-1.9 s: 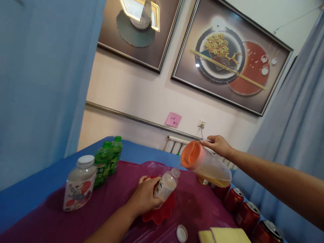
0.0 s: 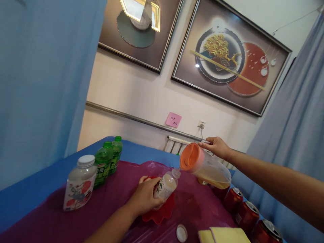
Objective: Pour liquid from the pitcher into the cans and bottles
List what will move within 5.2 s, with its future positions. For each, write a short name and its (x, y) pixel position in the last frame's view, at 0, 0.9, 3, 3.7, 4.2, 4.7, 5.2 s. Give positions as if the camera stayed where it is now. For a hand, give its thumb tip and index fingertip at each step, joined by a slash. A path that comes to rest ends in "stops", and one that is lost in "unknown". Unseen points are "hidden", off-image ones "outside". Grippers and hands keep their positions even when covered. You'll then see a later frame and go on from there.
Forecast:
clear pitcher with orange lid: (206, 166) (206, 166) (199, 179) (204, 175) stops
small clear bottle with white leaf-print label: (167, 187) (166, 187) (163, 180) (161, 177) (162, 178) (165, 184) (164, 185)
white bottle cap: (182, 233) (182, 233) (182, 233) (181, 233) (182, 185) (178, 160) (175, 164)
left hand: (163, 203)/(164, 186) (163, 203)/(164, 187) (162, 189)/(159, 172) (162, 185)/(157, 169) (162, 187)/(160, 170) (163, 196)/(164, 177) (160, 197)/(162, 177)
right hand: (198, 144)/(210, 148) (198, 144)/(210, 148) (215, 170)/(214, 181) outside/(180, 222) (184, 188)/(181, 179) (184, 159)/(182, 158) (179, 162)/(176, 162)

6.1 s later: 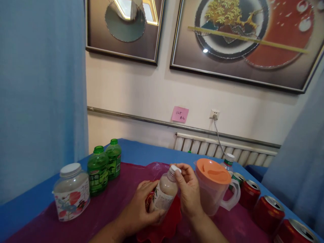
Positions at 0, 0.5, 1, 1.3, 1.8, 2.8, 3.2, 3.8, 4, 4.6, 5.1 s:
small clear bottle with white leaf-print label: (164, 195) (164, 195) (163, 195) (163, 196) (164, 195) (163, 199) (164, 199) (164, 203) (164, 201) (163, 198) (163, 196)
white bottle cap: (176, 170) (176, 171) (175, 170) (175, 172) (175, 172) (175, 172) (174, 174) (175, 177) (176, 176) (173, 173) (173, 172)
left hand: (159, 213)/(163, 184) (158, 213)/(163, 185) (158, 212)/(162, 183) (158, 212)/(163, 184) (159, 212)/(164, 184) (160, 218)/(163, 185) (159, 219)/(162, 184) (159, 223)/(164, 187) (159, 221)/(164, 186) (160, 218)/(164, 184) (161, 215)/(163, 183)
right hand: (176, 171)/(177, 168) (174, 172)/(177, 167) (176, 173)/(174, 167) (172, 175)/(174, 167) (172, 173)/(172, 167) (178, 175)/(170, 166) (177, 177)/(170, 168) (178, 179)/(170, 170) (175, 180)/(172, 169) (179, 176)/(173, 164) (174, 175)/(174, 165)

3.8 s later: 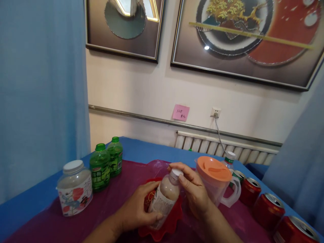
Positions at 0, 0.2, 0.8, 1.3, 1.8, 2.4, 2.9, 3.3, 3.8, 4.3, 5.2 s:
small clear bottle with white leaf-print label: (165, 199) (165, 197) (164, 195) (164, 193) (163, 192) (164, 194) (164, 195) (164, 193) (164, 197) (164, 196) (164, 199)
white bottle cap: (176, 174) (177, 173) (174, 170) (174, 169) (173, 168) (173, 170) stops
left hand: (160, 219)/(165, 184) (160, 217)/(165, 183) (161, 214)/(165, 181) (162, 211)/(164, 180) (161, 210)/(164, 179) (161, 211)/(164, 179) (161, 212)/(164, 181) (161, 211)/(163, 180) (162, 216)/(165, 183) (162, 214)/(165, 181) (162, 217)/(167, 183)
right hand: (178, 176)/(171, 167) (175, 177)/(173, 166) (180, 173)/(174, 161) (175, 172)/(175, 163) (178, 171)/(176, 161) (179, 173)/(175, 161) (179, 172)/(175, 161) (178, 173)/(175, 164) (176, 176)/(174, 165) (176, 174)/(173, 162) (173, 176)/(170, 167)

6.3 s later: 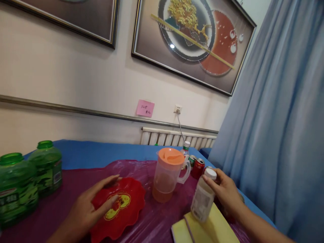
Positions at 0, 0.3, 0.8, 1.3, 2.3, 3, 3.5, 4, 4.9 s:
small clear bottle with white leaf-print label: (204, 197) (195, 171) (189, 165) (187, 166) (191, 169) stops
white bottle cap: (211, 174) (200, 157) (194, 152) (193, 153) (195, 157) stops
clear capped bottle with pink fruit label: outside outside outside outside outside outside outside (14, 211) (121, 175)
left hand: (117, 195)/(117, 178) (116, 194)/(116, 179) (116, 195)/(116, 181) (115, 195)/(117, 183) (110, 199)/(116, 187) (23, 240)/(15, 220) unknown
right hand: (203, 176)/(204, 175) (195, 159)/(197, 159) (189, 153)/(193, 155) (188, 153)/(192, 155) unknown

